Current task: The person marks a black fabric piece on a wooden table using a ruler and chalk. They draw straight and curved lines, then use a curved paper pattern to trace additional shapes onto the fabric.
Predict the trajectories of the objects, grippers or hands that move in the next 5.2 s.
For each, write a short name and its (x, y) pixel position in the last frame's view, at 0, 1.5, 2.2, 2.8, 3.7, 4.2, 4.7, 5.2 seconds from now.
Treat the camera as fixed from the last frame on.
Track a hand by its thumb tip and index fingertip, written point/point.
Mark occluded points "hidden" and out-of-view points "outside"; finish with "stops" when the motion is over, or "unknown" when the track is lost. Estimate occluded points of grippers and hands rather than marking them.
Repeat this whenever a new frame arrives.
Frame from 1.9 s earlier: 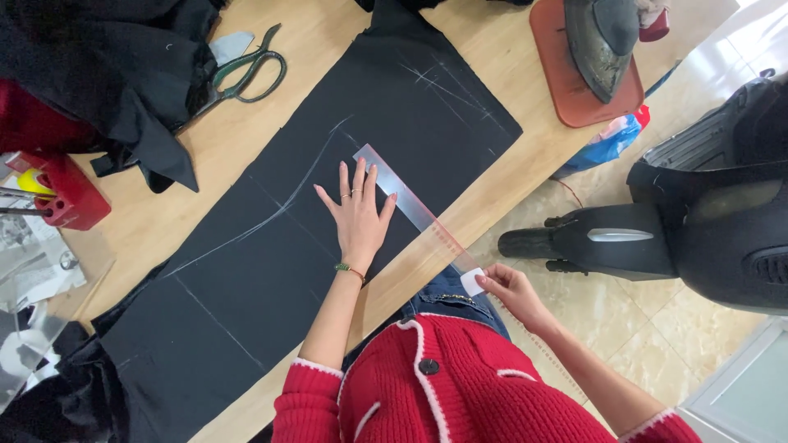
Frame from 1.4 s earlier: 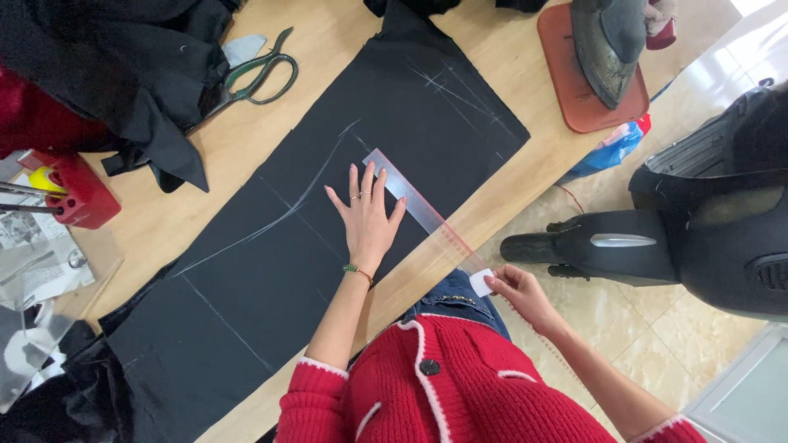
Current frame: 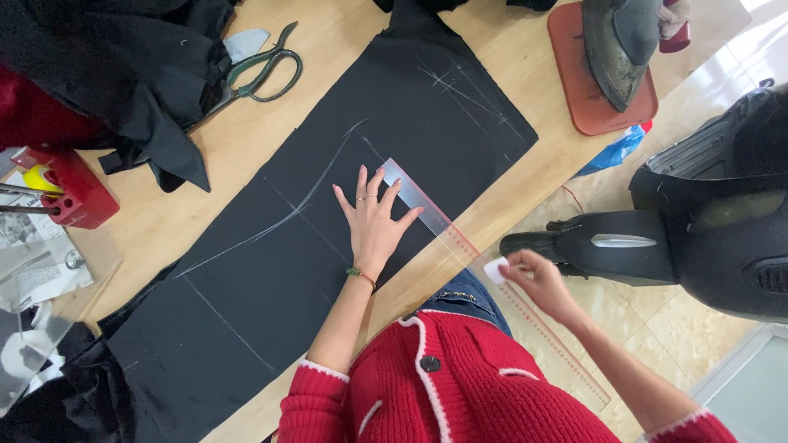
clear ruler with red markings: (495, 284) (475, 269) (380, 202) (380, 180) stops
white tailor's chalk: (496, 271) (485, 277) (486, 115) (475, 67) (478, 73) (472, 71) (373, 162) (443, 78)
left hand: (422, 207)/(399, 185) (415, 204)/(394, 179) (357, 202)/(351, 221) (374, 205)/(349, 203) (371, 203)/(349, 201) (390, 195)/(363, 180) (452, 180)/(414, 150) (456, 171)/(415, 144)
right hand: (499, 271)/(501, 266) (491, 275)/(486, 279) (486, 110)/(492, 102) (475, 60)/(479, 60) (477, 67)/(484, 69) (472, 67)/(479, 64) (370, 161)/(377, 159) (439, 70)/(452, 68)

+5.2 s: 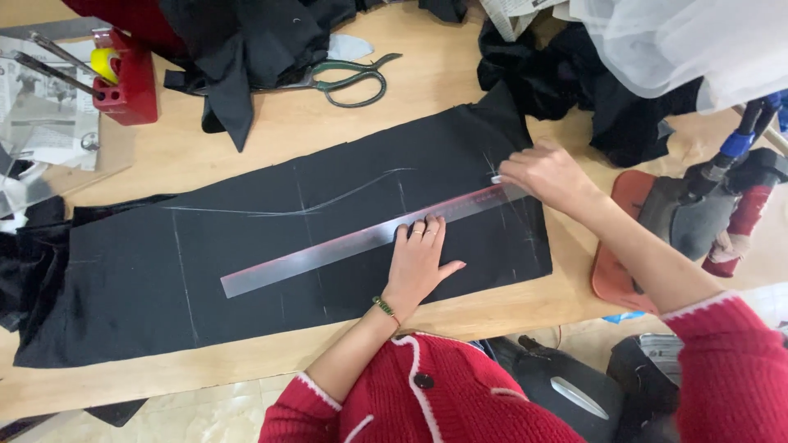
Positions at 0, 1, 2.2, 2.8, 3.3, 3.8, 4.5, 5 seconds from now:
clear ruler with red markings: (394, 230) (394, 231) (115, 314) (55, 362) (164, 345) (171, 358) (161, 362) (165, 361)
white tailor's chalk: (497, 180) (520, 214) (261, 366) (213, 268) (179, 212) (177, 211) (185, 269) (190, 315)
left hand: (463, 262)/(441, 218) (461, 231)/(455, 211) (156, 313)/(73, 335) (62, 349)/(44, 317) (150, 320)/(136, 294) (152, 318)/(139, 293) (155, 317)/(139, 292) (165, 314)/(144, 291)
right hand: (498, 172)/(510, 176) (520, 215)/(528, 212) (267, 364)/(266, 355) (214, 266)/(220, 265) (176, 215)/(183, 197) (174, 214)/(177, 198) (185, 272)/(184, 256) (188, 321)/(191, 304)

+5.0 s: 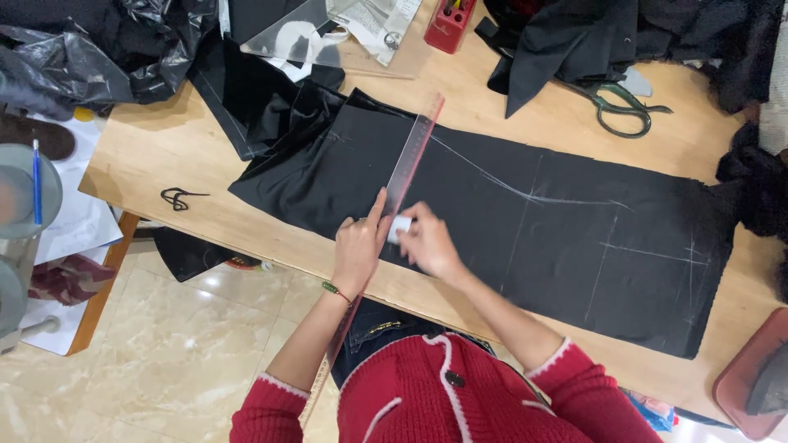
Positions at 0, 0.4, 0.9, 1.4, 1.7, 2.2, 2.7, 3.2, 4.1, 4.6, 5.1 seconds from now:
clear ruler with red markings: (368, 257) (364, 251) (292, 122) (390, 76) (523, 203) (546, 256) (625, 306) (649, 274) (661, 260) stops
white tailor's chalk: (399, 229) (402, 288) (443, 320) (498, 274) (582, 297) (619, 337) (692, 332) (684, 233) (661, 78) (655, 87) (695, 93)
white curved paper pattern: (637, 82) (637, 82) (637, 82) (637, 82) (637, 82) (637, 82) (637, 82) (637, 82) (626, 82) (617, 88) (625, 81)
left hand: (388, 218)/(384, 190) (386, 217)/(381, 187) (325, 135)/(275, 74) (476, 164)/(478, 131) (448, 172)/(434, 133) (395, 144)/(381, 100) (471, 146)/(472, 107) (573, 128)/(591, 105) (556, 103)/(576, 80) (541, 100)/(558, 78) (537, 95)/(553, 71)
right hand: (399, 234)/(401, 220) (407, 293)/(397, 269) (445, 321)/(447, 325) (505, 276)/(501, 283) (588, 301)/(585, 311) (623, 342)/(613, 353) (696, 337)/(688, 341) (688, 240)/(695, 240) (626, 79)/(645, 76) (617, 98)/(641, 92) (670, 85)/(673, 94)

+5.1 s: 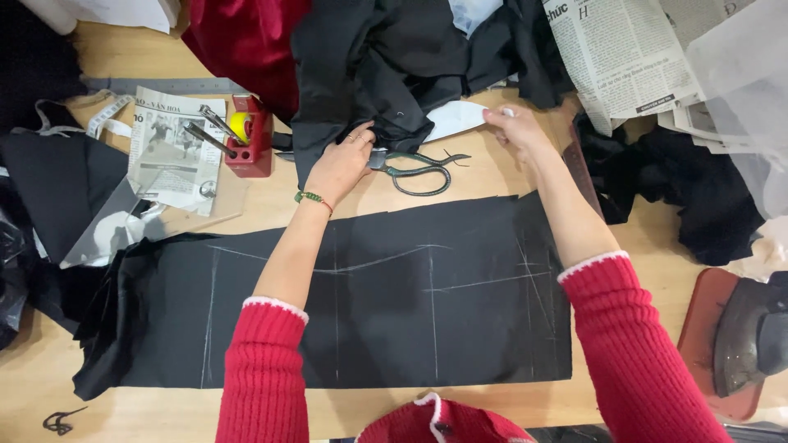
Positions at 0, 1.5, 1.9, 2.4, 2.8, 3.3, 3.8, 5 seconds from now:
white tailor's chalk: (507, 112) (628, 228) (614, 223) (602, 253) (506, 286) (485, 290) (577, 243) (581, 254)
white curved paper pattern: (448, 121) (509, 247) (507, 247) (513, 259) (514, 255) (514, 255) (513, 254) (515, 261)
left hand: (368, 171)/(370, 145) (469, 322)/(461, 285) (473, 325)/(459, 284) (472, 325)/(459, 285) (498, 342)/(491, 305) (497, 342)/(488, 304) (482, 322)/(468, 278) (482, 327)/(470, 286)
right hand: (482, 113)/(490, 119) (606, 213)/(603, 218) (591, 216)/(598, 209) (578, 245)/(593, 234) (505, 288)/(505, 272) (489, 291)/(490, 294) (576, 241)/(580, 233) (581, 253)/(584, 243)

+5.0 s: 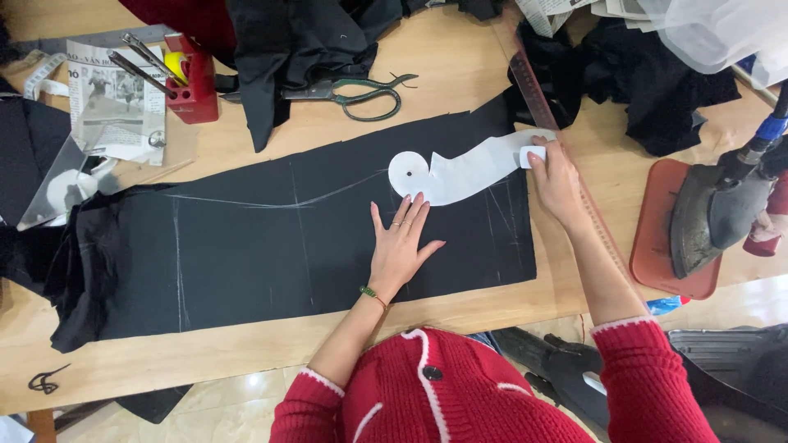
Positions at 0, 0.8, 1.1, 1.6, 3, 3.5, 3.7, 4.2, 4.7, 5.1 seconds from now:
white tailor's chalk: (532, 156) (532, 153) (532, 152) (531, 152) (414, 192) (415, 209) (443, 210) (514, 173) (400, 201) (418, 216)
white curved paper pattern: (469, 171) (471, 170) (472, 170) (471, 170) (480, 165) stops
left hand: (445, 240)/(429, 203) (445, 240)/(431, 203) (447, 239)/(432, 202) (447, 240)/(432, 203) (424, 197)/(471, 178) (470, 188)/(456, 180) (428, 197)/(472, 180) (422, 199)/(473, 181) (422, 198)/(476, 178) (432, 196)/(468, 175)
right hand: (531, 154)/(534, 146) (531, 150)/(534, 139) (532, 150)/(536, 138) (529, 151)/(534, 138) (392, 194)/(393, 197) (425, 213)/(422, 216) (448, 210)/(450, 218) (523, 174)/(520, 178) (404, 208)/(408, 213) (388, 186)/(386, 187)

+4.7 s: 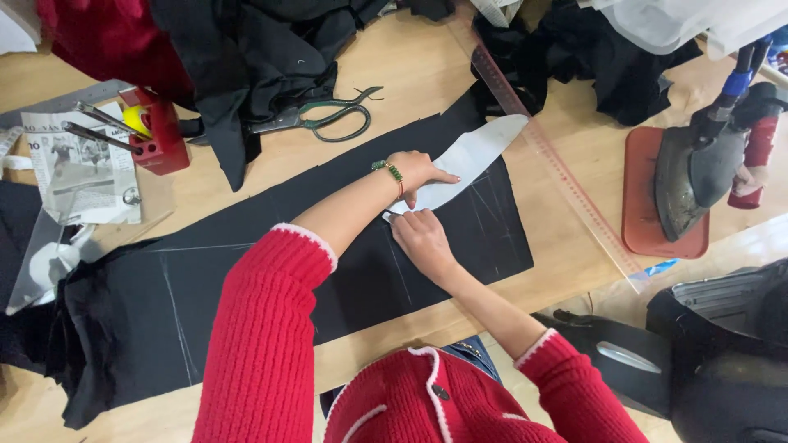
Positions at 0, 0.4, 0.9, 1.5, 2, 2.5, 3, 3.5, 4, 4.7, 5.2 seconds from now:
clear ruler with red markings: (552, 158) (552, 158) (552, 158) (552, 156) (559, 170) (566, 324) (559, 393) (576, 392) (579, 392) (585, 390) (584, 388)
white tailor's chalk: (388, 217) (408, 229) (435, 244) (550, 171) (562, 176) (568, 332) (558, 402) (553, 370) (559, 365) (565, 284) (507, 238)
white curved paper pattern: (462, 161) (463, 159) (462, 162) (459, 161) (411, 108) (430, 107) (430, 120) stops
left hand: (410, 208)/(459, 178) (419, 203)/(451, 177) (414, 208)/(441, 167) (435, 189)/(417, 159) (396, 129)/(383, 104) (422, 138)/(409, 110) (498, 266)/(497, 236) (515, 295)/(516, 258) (515, 295)/(518, 262) (512, 294)/(516, 262) (521, 291)/(515, 260)
right hand: (393, 223)/(398, 227) (374, 201)/(372, 203) (435, 248)/(440, 250) (550, 169)/(561, 168) (563, 174)/(566, 179) (575, 332)/(566, 335) (564, 404)/(556, 403) (553, 368)/(552, 369) (559, 362)/(557, 364) (564, 285)/(569, 280) (509, 237)/(514, 240)

